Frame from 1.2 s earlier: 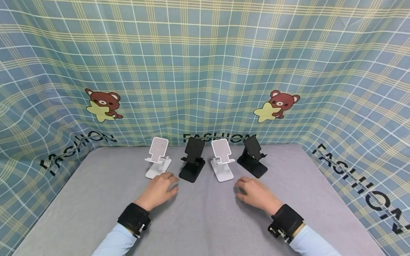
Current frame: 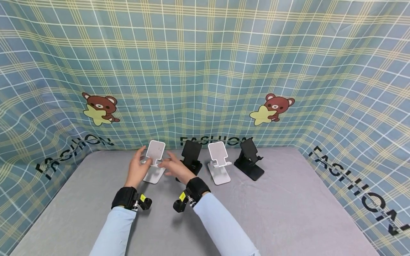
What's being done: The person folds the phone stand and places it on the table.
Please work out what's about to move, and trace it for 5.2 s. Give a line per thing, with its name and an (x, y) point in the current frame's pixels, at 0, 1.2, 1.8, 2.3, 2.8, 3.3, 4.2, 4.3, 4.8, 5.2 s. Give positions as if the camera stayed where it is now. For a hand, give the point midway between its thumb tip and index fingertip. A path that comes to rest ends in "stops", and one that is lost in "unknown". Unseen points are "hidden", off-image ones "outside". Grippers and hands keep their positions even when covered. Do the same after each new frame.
white phone stand: (154, 161) (157, 160) (181, 160) (202, 167) stops
left hand: (147, 152) (151, 150) (174, 150) (196, 158) (198, 159) (188, 155) (198, 166) stops
right hand: (162, 157) (164, 149) (189, 147) (211, 156) (212, 156) (216, 154) (213, 156) (213, 156) (215, 140) (206, 148)

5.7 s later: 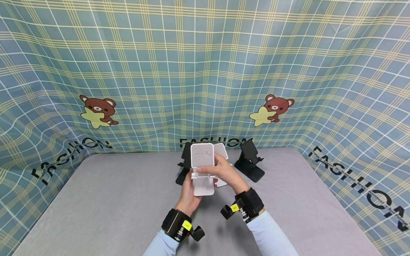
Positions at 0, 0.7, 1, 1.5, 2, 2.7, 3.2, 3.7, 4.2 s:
right hand: (199, 162) (199, 160) (198, 160) (197, 159) (197, 158) (209, 142) (194, 140) (190, 150) (194, 158)

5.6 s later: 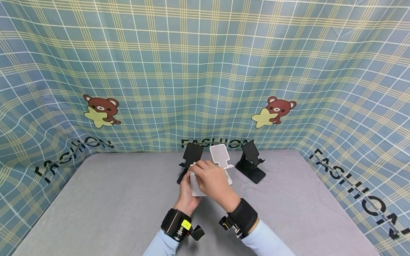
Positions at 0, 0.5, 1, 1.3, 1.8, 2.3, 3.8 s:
white phone stand: (197, 183) (197, 175) (197, 174) (198, 174) (198, 173) (197, 173) (213, 179)
left hand: (195, 169) (191, 168) (193, 167) (192, 166) (192, 166) (191, 166) (208, 170)
right hand: (193, 172) (191, 183) (189, 186) (190, 188) (189, 188) (189, 186) (220, 173)

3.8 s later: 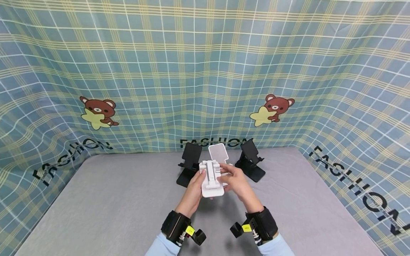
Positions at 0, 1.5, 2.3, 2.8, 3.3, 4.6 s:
white phone stand: (211, 178) (258, 196) (257, 197) stops
left hand: (206, 169) (254, 199) (252, 201) (250, 202) (250, 201) (212, 164)
right hand: (218, 172) (265, 192) (264, 195) (266, 196) (265, 197) (225, 151)

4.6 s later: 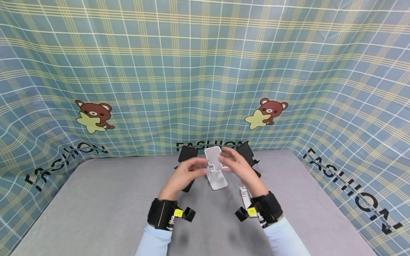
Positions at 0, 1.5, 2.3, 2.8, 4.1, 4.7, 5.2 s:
black phone stand: (187, 159) (185, 169) (191, 168) (197, 173) (205, 172) stops
left hand: (208, 166) (181, 156) (184, 154) (191, 159) (191, 161) (198, 164) (198, 165)
right hand: (221, 154) (193, 158) (199, 152) (206, 157) (214, 154) stops

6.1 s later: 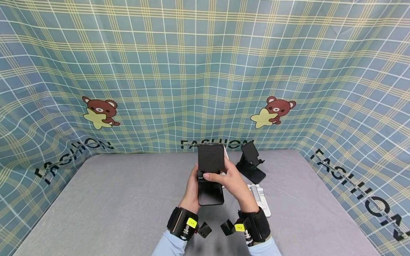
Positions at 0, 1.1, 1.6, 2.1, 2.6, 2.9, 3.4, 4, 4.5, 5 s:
black phone stand: (211, 174) (212, 177) (213, 178) (211, 176) (212, 177) (210, 178) (210, 180) (206, 187) (201, 183) (201, 181)
right hand: (207, 165) (209, 162) (210, 162) (236, 143) (203, 147) (204, 156) (206, 159) (204, 170) (202, 191) (199, 201)

